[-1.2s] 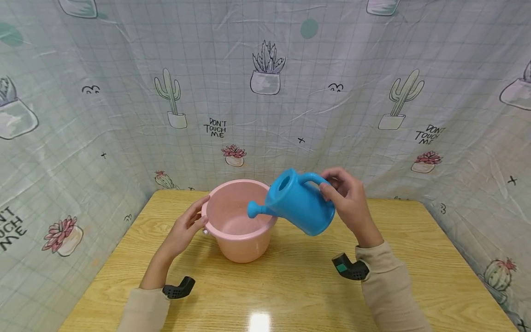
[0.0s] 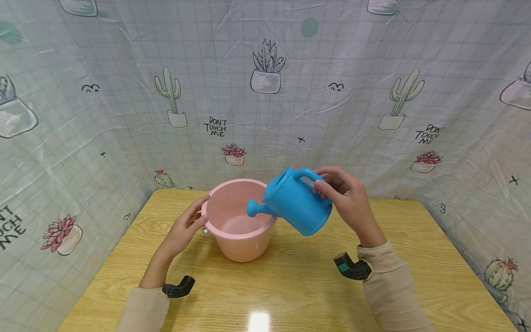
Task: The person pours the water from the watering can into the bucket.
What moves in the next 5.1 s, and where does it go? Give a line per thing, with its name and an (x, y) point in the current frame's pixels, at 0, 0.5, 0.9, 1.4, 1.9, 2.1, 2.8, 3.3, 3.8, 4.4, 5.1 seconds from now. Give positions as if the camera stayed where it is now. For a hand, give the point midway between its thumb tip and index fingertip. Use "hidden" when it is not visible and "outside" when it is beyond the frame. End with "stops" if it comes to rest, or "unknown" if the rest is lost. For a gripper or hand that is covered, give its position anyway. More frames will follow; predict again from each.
blue plastic watering can: (298, 202) (298, 201) (296, 202) (296, 203) (296, 202) (296, 202) (295, 204) (295, 198) (296, 192) (287, 197) (279, 194)
right hand: (316, 179) (317, 180) (315, 180) (317, 180) (316, 179) (315, 179) (314, 179) (312, 173) (311, 168) (301, 174) (292, 172)

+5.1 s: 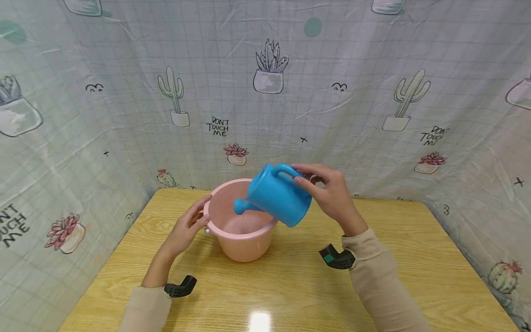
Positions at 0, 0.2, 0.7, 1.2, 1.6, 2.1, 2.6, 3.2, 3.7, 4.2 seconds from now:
blue plastic watering can: (280, 196) (279, 196) (276, 195) (276, 197) (276, 196) (277, 196) (283, 197) (286, 198) (290, 198) (293, 204)
right hand: (293, 174) (291, 173) (288, 172) (287, 173) (287, 173) (291, 174) (304, 180) (311, 184) (319, 187) (322, 193)

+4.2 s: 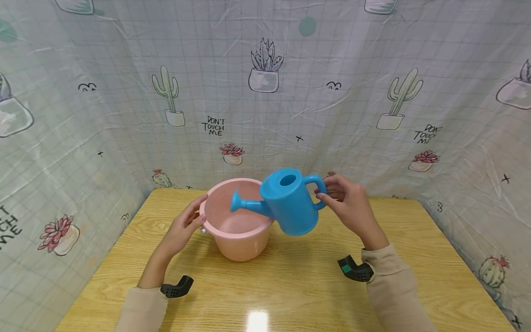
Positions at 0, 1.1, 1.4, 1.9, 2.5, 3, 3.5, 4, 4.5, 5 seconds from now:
blue plastic watering can: (290, 203) (302, 205) (304, 204) (309, 209) (312, 211) (316, 212) (319, 213) stops
right hand: (318, 192) (332, 200) (335, 202) (338, 205) (341, 207) (345, 211) (348, 211) stops

